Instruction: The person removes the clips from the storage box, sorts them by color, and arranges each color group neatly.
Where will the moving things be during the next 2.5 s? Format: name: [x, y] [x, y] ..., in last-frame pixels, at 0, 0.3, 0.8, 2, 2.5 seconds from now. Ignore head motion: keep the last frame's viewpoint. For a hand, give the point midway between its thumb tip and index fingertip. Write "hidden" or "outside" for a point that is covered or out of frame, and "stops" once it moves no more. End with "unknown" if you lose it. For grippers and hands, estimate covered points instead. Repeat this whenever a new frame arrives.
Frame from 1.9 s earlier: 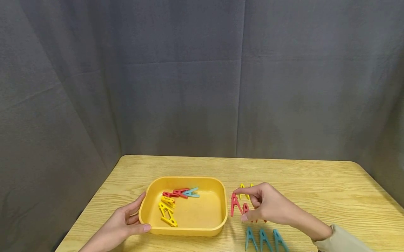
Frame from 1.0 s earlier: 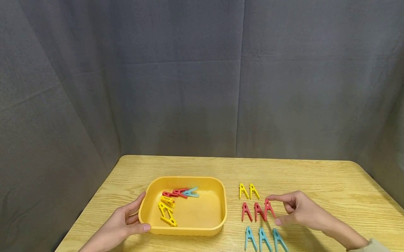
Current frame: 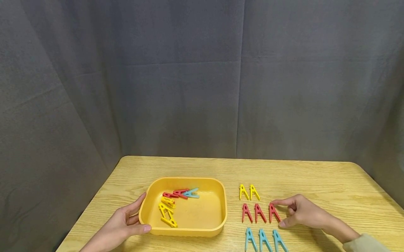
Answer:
right hand: [272, 207] [271, 207] [270, 207] [236, 198] [202, 202]

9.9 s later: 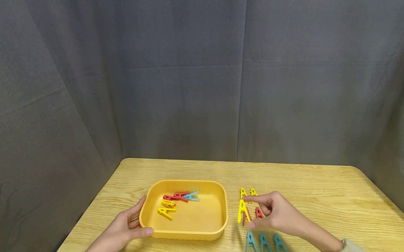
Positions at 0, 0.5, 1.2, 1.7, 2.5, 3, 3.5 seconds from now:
yellow plastic clip: [243, 210] [261, 208] [270, 196] [266, 195] stops
right hand: [243, 206] [261, 204] [269, 192] [266, 191] [265, 192] [264, 191] [248, 185]

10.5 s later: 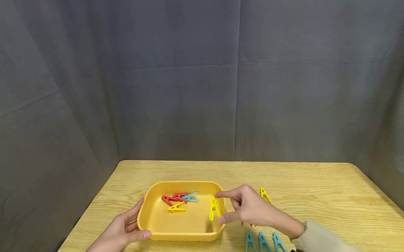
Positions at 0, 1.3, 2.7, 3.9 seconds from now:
yellow plastic clip: [215, 208] [277, 197] [276, 195] [275, 198]
right hand: [216, 202] [276, 193] [274, 189] [221, 190]

